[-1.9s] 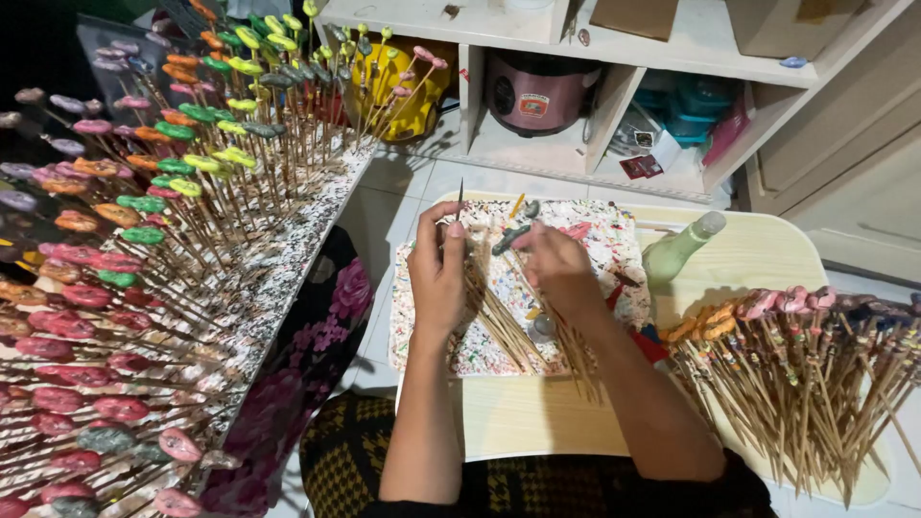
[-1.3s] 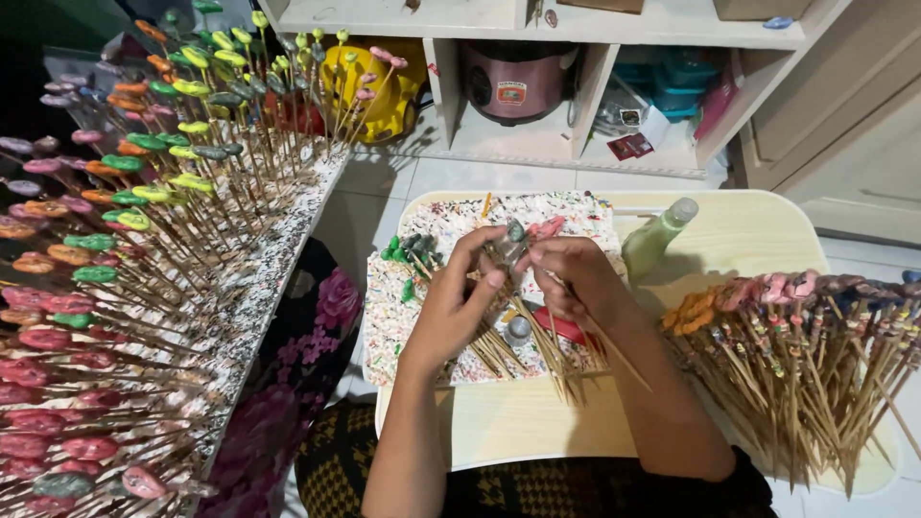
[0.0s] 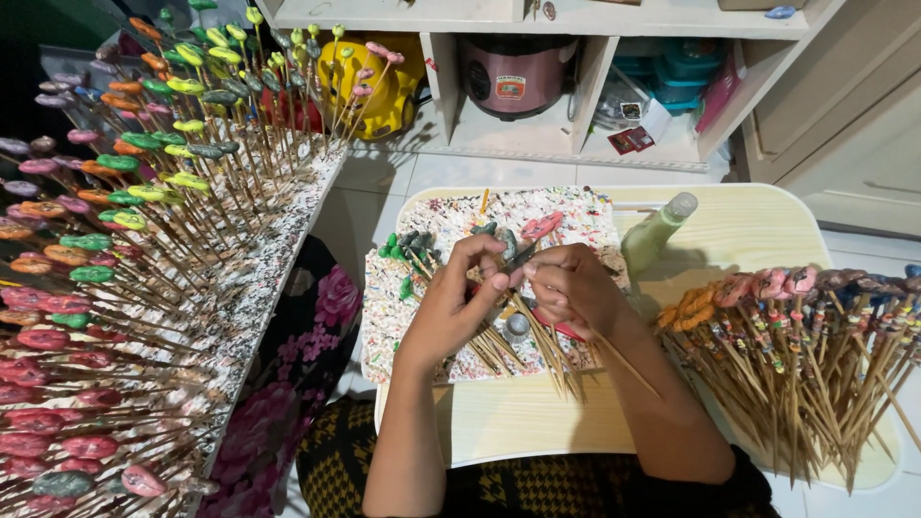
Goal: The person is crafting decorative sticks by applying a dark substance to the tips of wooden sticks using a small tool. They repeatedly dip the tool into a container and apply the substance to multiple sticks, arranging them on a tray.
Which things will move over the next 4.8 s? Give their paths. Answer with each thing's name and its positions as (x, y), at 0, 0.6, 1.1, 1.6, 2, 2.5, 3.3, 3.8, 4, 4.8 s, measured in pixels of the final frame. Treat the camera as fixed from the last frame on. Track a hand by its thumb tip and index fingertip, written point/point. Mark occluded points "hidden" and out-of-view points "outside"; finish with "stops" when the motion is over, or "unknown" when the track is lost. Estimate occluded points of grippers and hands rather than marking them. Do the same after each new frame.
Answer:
wooden stick with gray ornament: (580, 321) (574, 325) (591, 314) (560, 332) (589, 320) (566, 339) (589, 330) (560, 343) (585, 333) (577, 335)
left hand: (506, 277)/(502, 249) (506, 277)/(496, 250) (502, 283)/(508, 238) (500, 276)/(485, 257) (500, 282)/(509, 236) (507, 281)/(494, 256) (503, 286)/(513, 245) (501, 286)/(492, 263) (501, 289)/(491, 238) (505, 285)/(492, 220)
right hand: (528, 268)/(538, 291) (523, 275)/(509, 282) (550, 261)/(530, 268) (508, 294)/(490, 290) (545, 258)/(523, 276) (509, 288)/(512, 314) (539, 277)/(530, 283) (498, 301)/(502, 319) (532, 289)/(527, 288) (526, 290)/(518, 279)

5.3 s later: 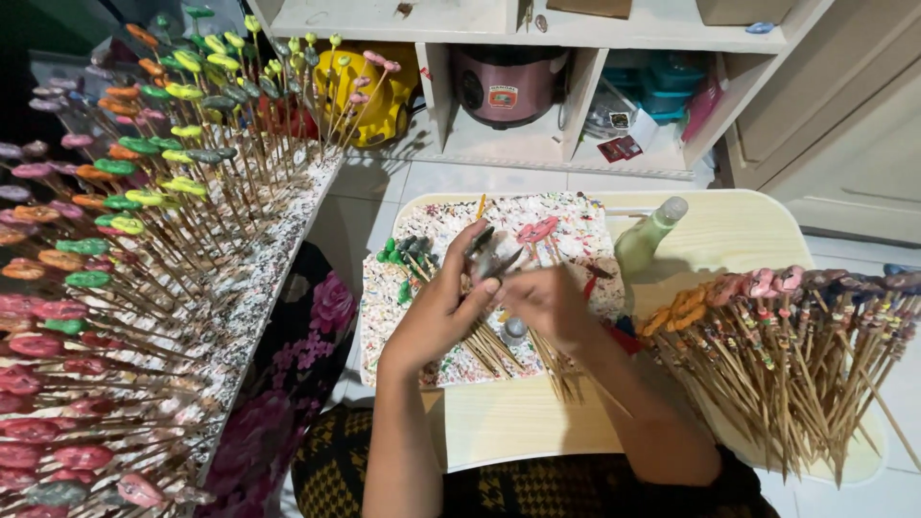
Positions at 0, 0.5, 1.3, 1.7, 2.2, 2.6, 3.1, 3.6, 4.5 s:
red-handled craft knife: (482, 283) (483, 278) (487, 275) (494, 282) (485, 290) (484, 291) (489, 300) stops
wooden stick with gray ornament: (554, 338) (553, 335) (559, 334) (547, 315) (537, 323) (538, 328) stops
left hand: (499, 281)/(486, 217) (500, 277)/(489, 217) (504, 276)/(490, 219) (520, 268)/(487, 242) (506, 269)/(505, 249) (507, 269)/(500, 252) (512, 269)/(507, 258) (507, 270)/(500, 257) (509, 275)/(509, 259)
right hand: (505, 301)/(498, 299) (497, 289)/(488, 282) (510, 283)/(499, 294) (533, 258)/(526, 265) (520, 268)/(507, 249) (519, 274)/(500, 253) (524, 276)/(510, 254) (522, 276)/(504, 256) (517, 282)/(502, 268)

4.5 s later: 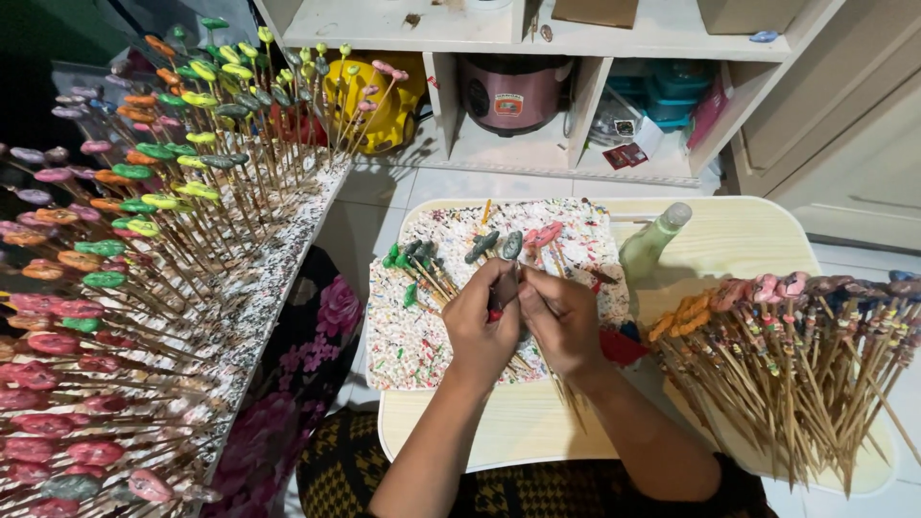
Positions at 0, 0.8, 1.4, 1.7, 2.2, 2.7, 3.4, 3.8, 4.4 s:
red-handled craft knife: (497, 305) (492, 309) (497, 309) (472, 297) (470, 297) (479, 297) (484, 296) (457, 286) (454, 293)
wooden stick with gray ornament: (547, 338) (545, 341) (551, 341) (542, 336) (587, 332) (590, 334) (585, 336) (547, 323) (532, 326)
left hand: (514, 279)/(514, 264) (510, 278)/(510, 269) (516, 278)/(514, 268) (508, 271)/(498, 262) (488, 294)/(490, 251) (493, 299)/(497, 256) (495, 300)/(499, 256) (502, 272)/(483, 247) (484, 273)/(479, 266)
right hand: (522, 287)/(507, 273) (524, 291)/(509, 271) (531, 287)/(511, 270) (530, 287)/(511, 274) (545, 284)/(527, 276) (545, 286)/(522, 284) (538, 287)/(522, 275) (518, 279)/(512, 263) (494, 290)/(494, 282)

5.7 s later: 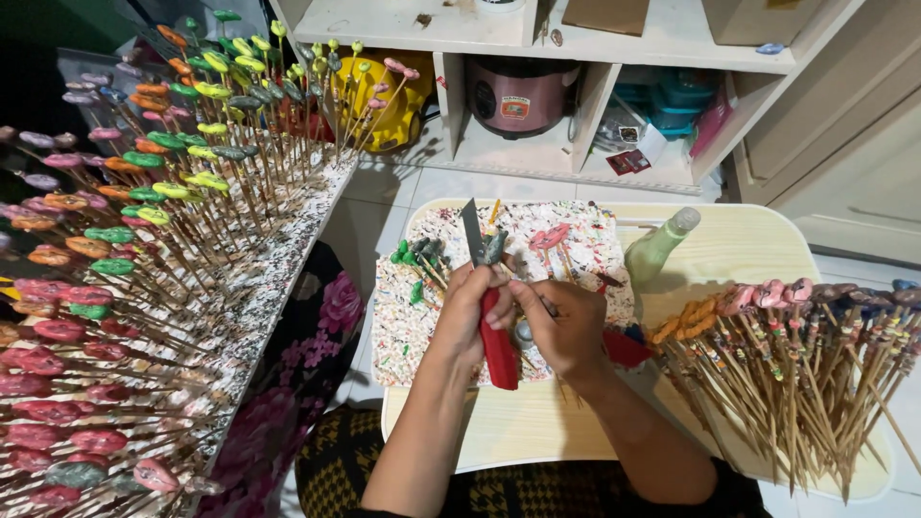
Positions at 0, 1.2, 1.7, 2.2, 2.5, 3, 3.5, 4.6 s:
red-handled craft knife: (486, 295) (474, 283) (517, 291) (423, 268) (418, 265) (417, 261) (414, 258) (371, 280)
wooden stick with gray ornament: (548, 322) (555, 307) (571, 299) (537, 319) (525, 319) (528, 321) (526, 323) (512, 325)
left hand: (502, 276)/(496, 278) (507, 276)/(500, 259) (532, 286)/(524, 263) (457, 258)/(440, 243) (448, 253)/(429, 238) (448, 256)/(433, 237) (448, 254)/(433, 235) (394, 276)/(384, 261)
right hand: (508, 283)/(511, 307) (535, 262)/(540, 298) (546, 251)/(545, 281) (521, 276)/(510, 274) (497, 296)/(490, 293) (502, 301)/(500, 287) (506, 304)/(503, 297) (462, 309)/(462, 305)

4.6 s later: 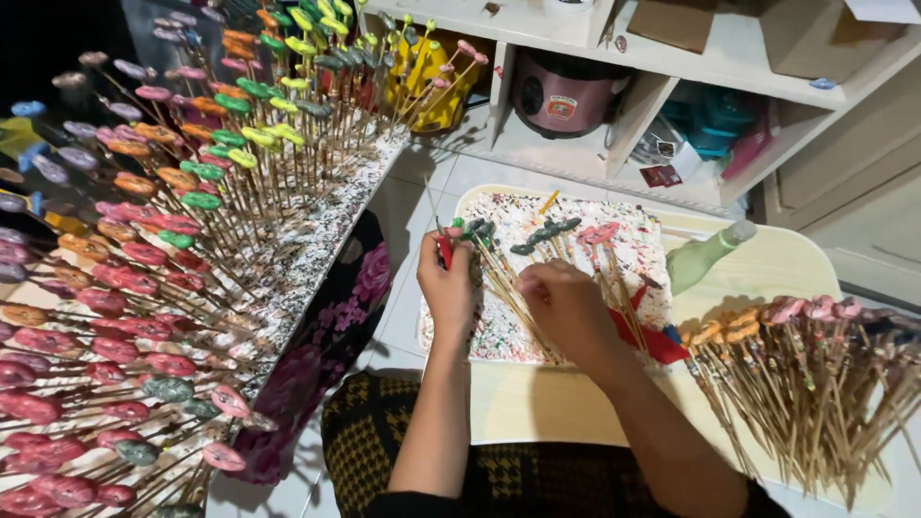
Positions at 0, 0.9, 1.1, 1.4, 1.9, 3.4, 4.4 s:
red-handled craft knife: (443, 248) (466, 239) (470, 238) (474, 239) (471, 239) (467, 241) (522, 251)
wooden stick with gray ornament: (525, 295) (516, 295) (518, 294) (520, 295) (519, 297) (549, 298) (608, 319)
left hand: (466, 247)/(459, 231) (483, 246)/(475, 233) (486, 247)/(478, 233) (489, 245)/(481, 232) (489, 246)/(481, 233) (485, 238)/(478, 225) (545, 244)/(538, 231)
right hand: (524, 288)/(523, 284) (499, 260)/(502, 256) (502, 259)/(503, 254) (508, 261)/(506, 255) (494, 259)/(505, 253) (508, 247)/(505, 252) (577, 246)/(556, 255)

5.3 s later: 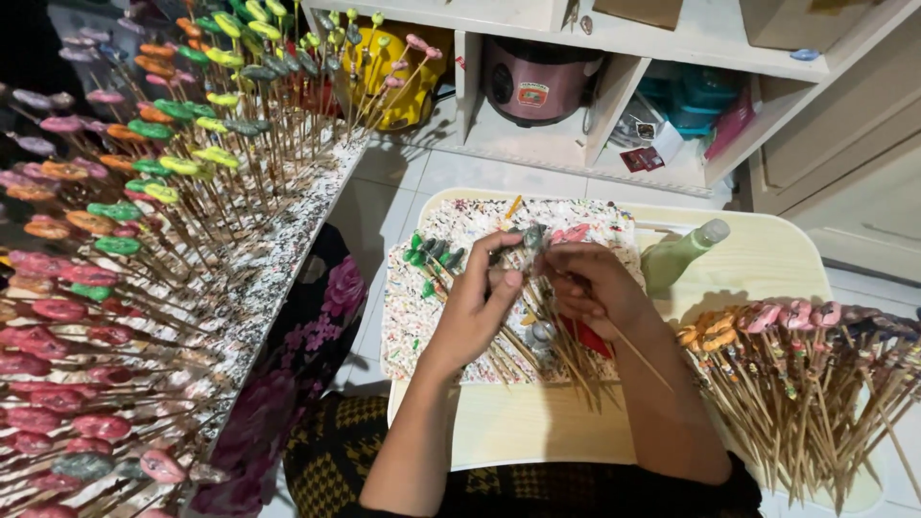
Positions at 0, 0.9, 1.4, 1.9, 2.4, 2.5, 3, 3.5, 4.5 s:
red-handled craft knife: (498, 269) (522, 279) (515, 289) (515, 285) (513, 292) (515, 289) stops
wooden stick with gray ornament: (599, 315) (606, 319) (614, 323) (592, 338) (609, 333) (594, 335) (605, 330) (581, 340) (603, 334)
left hand: (515, 270)/(520, 239) (528, 281)/(529, 246) (524, 292)/(540, 250) (524, 291)/(512, 265) (518, 297)/(528, 253) (523, 297)/(518, 259) (519, 294)/(530, 250) (527, 292)/(518, 259) (527, 292)/(537, 245)
right hand: (557, 259)/(547, 258) (558, 273)/(548, 273) (568, 276)/(554, 281) (536, 300)/(526, 297) (556, 283)/(547, 281) (543, 297)/(532, 296) (567, 279)/(556, 283) (535, 302)/(525, 297) (559, 278)/(554, 288)

